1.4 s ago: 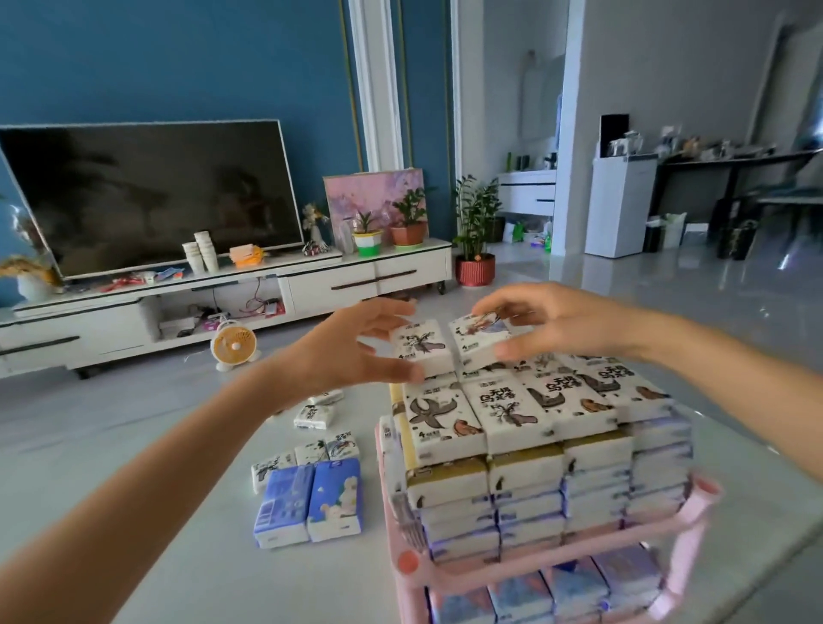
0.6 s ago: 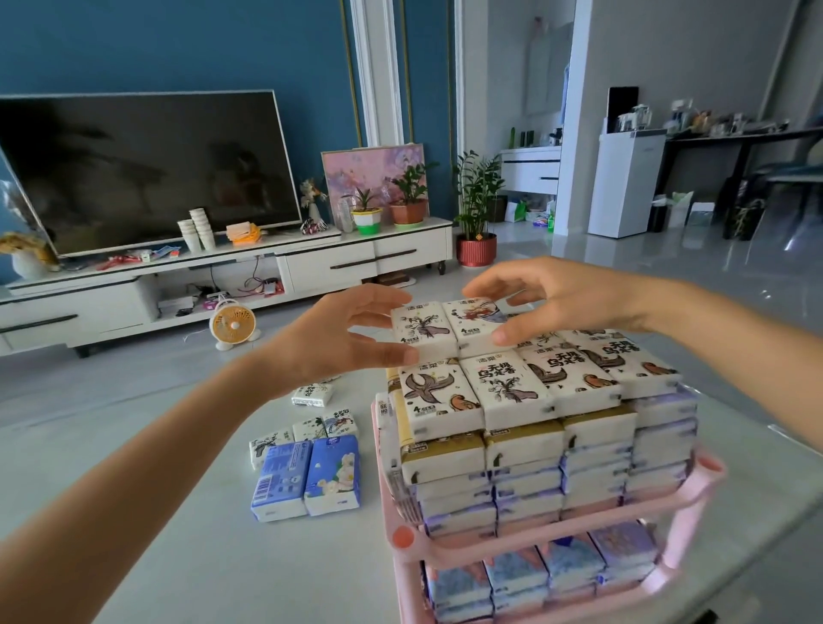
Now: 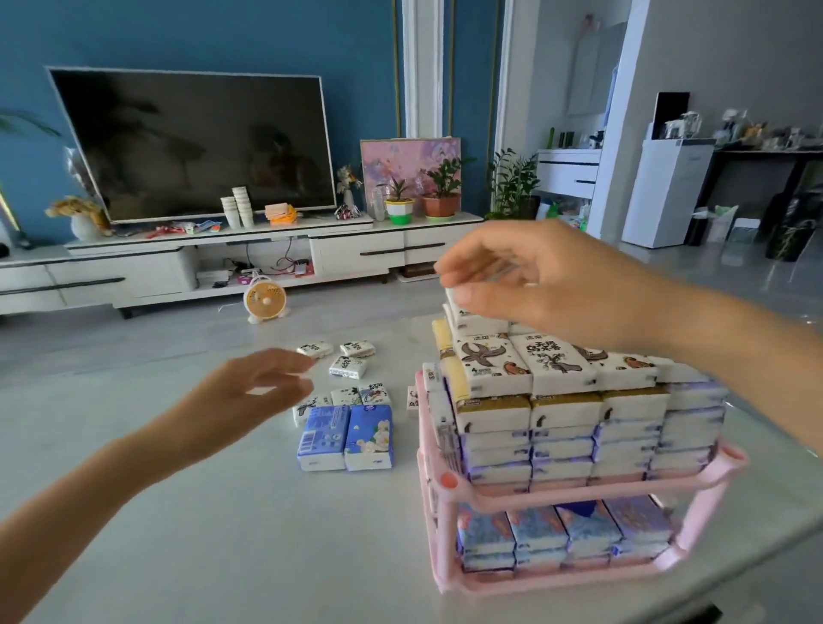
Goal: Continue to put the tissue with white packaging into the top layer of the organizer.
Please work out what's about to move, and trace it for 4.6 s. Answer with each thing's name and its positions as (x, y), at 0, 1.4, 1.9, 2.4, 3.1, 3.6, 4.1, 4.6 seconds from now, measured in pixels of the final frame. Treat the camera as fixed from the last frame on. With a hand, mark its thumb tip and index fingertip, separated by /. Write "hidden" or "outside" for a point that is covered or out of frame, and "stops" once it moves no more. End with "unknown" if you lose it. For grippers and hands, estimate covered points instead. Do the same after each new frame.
white tissue pack: hidden outside outside outside outside (548, 249) (581, 304) (572, 306)
white tissue pack: hidden outside outside outside outside (706, 267) (647, 295) (631, 302)
left hand: (319, 384)/(327, 367) outside outside outside outside (599, 255)/(547, 204) (624, 311)/(582, 265) (507, 258)/(492, 264)
right hand: (447, 291)/(427, 271) outside outside outside outside/(154, 593) (714, 313)/(658, 245) (649, 320)/(609, 276) (627, 324)/(592, 278)

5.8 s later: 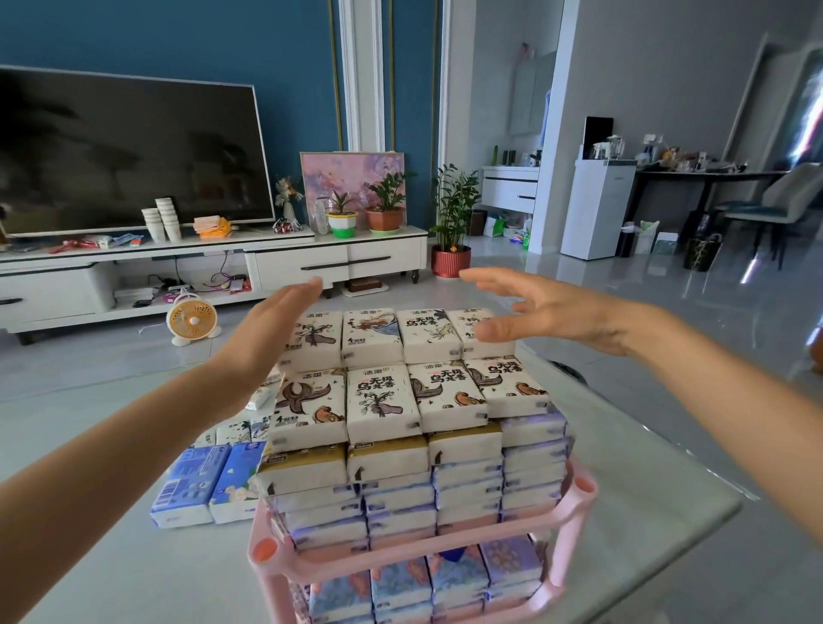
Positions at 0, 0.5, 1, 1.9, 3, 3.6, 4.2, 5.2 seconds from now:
white tissue pack: outside outside outside outside outside outside (282, 417) (303, 388)
white tissue pack: outside outside outside outside outside outside (406, 414) (377, 382)
left hand: (318, 280)/(328, 278) (159, 402)/(168, 394) outside outside outside outside (285, 523)/(254, 399) (316, 472)/(302, 382)
right hand: (465, 337)/(445, 281) (316, 342)/(307, 243) outside outside outside outside (355, 474)/(360, 380) (365, 401)/(352, 370)

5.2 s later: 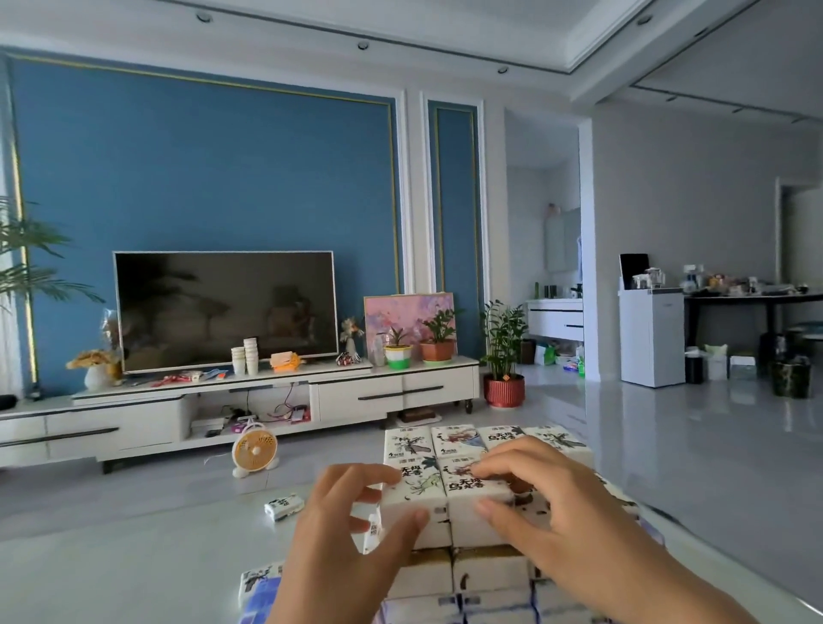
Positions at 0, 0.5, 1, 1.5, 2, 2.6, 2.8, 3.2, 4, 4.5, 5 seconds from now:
white tissue pack: (258, 580) (258, 580) (258, 580) (258, 580) (258, 580) (258, 580) (258, 580) (258, 580) (251, 587) outside outside
right hand: (467, 496)/(454, 468) (467, 441)/(440, 406) (459, 450)/(435, 409) outside outside outside outside outside (231, 600)/(256, 581) outside/(92, 552) outside

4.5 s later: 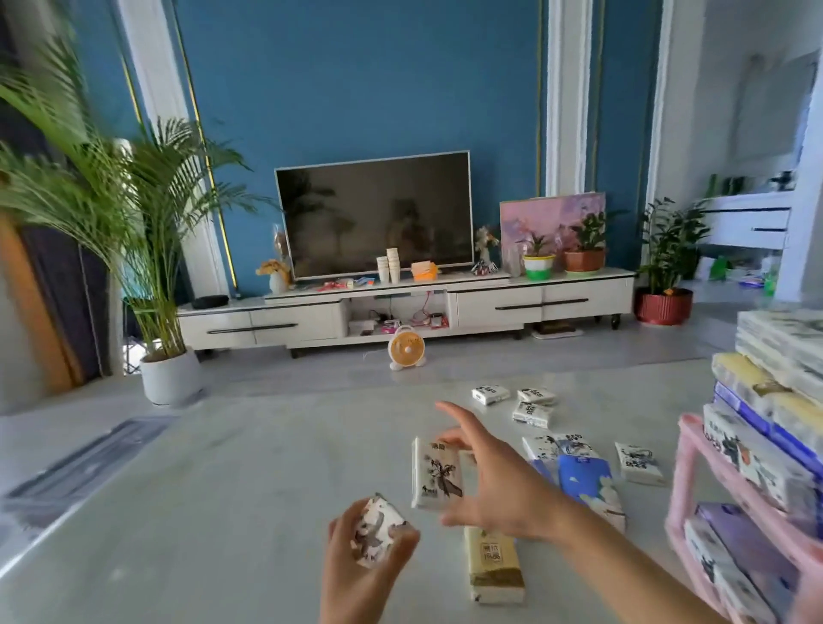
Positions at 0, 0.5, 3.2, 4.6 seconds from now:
white tissue pack: (378, 530) (759, 581) outside outside
white tissue pack: (437, 472) outside outside outside
left hand: (425, 546)/(386, 499) outside/(782, 468) outside/(770, 329) (401, 509)/(416, 492)
right hand: (431, 525)/(429, 403) outside outside (542, 425)/(536, 430)

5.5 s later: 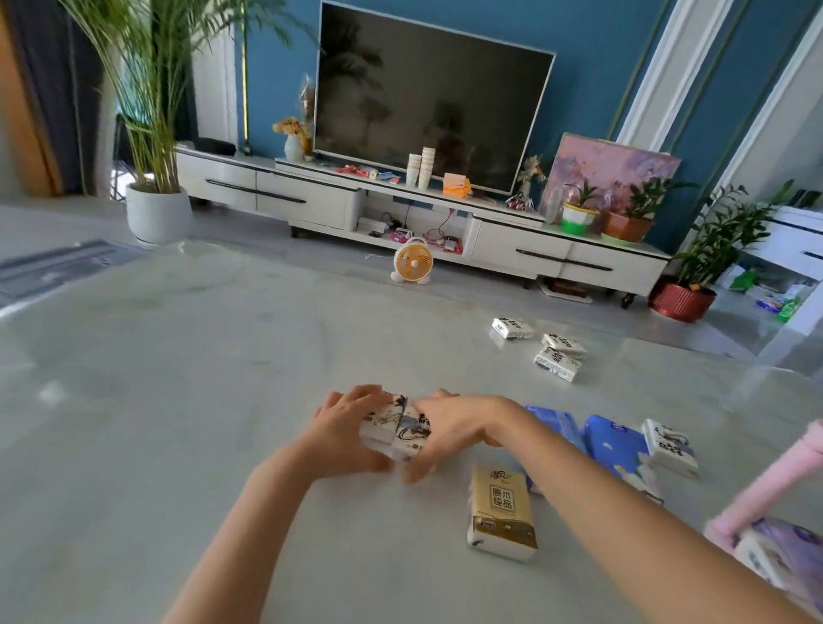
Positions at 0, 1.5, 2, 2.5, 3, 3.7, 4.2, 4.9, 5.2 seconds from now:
white tissue pack: (382, 419) outside outside outside outside outside outside stops
white tissue pack: (414, 430) hidden outside outside outside hidden hidden hidden hidden

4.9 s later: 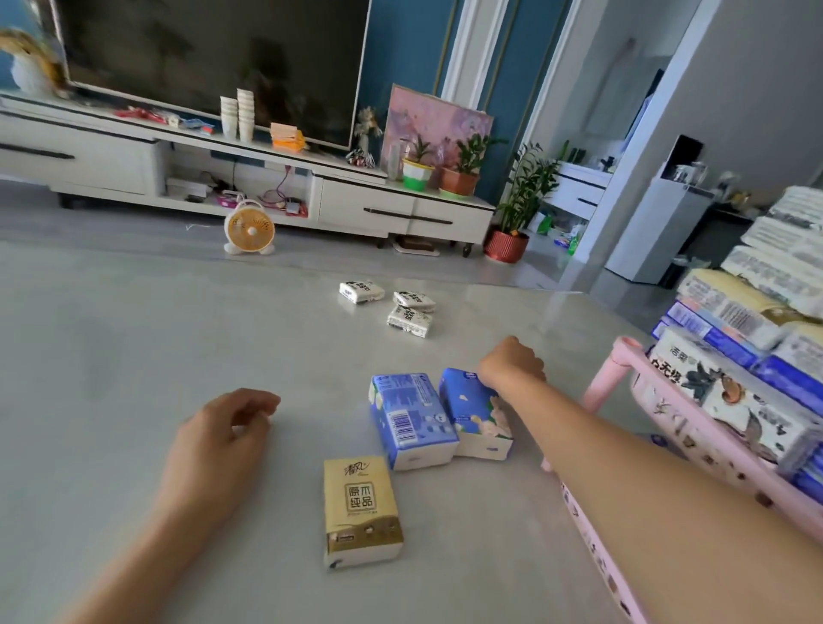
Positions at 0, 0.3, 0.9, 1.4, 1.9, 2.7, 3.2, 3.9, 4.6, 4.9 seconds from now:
white tissue pack: (409, 320) (409, 320) (400, 318) (408, 335) hidden outside outside outside stops
white tissue pack: hidden hidden (402, 303) (324, 344) hidden outside outside outside outside hidden
left hand: (258, 415)/(281, 402) (251, 420)/(277, 405) (249, 419)/(276, 406) (374, 436)/(297, 318) unknown
right hand: (491, 367)/(508, 353) (467, 379)/(481, 375) (392, 329)/(416, 305) (265, 354)/(302, 359) unknown

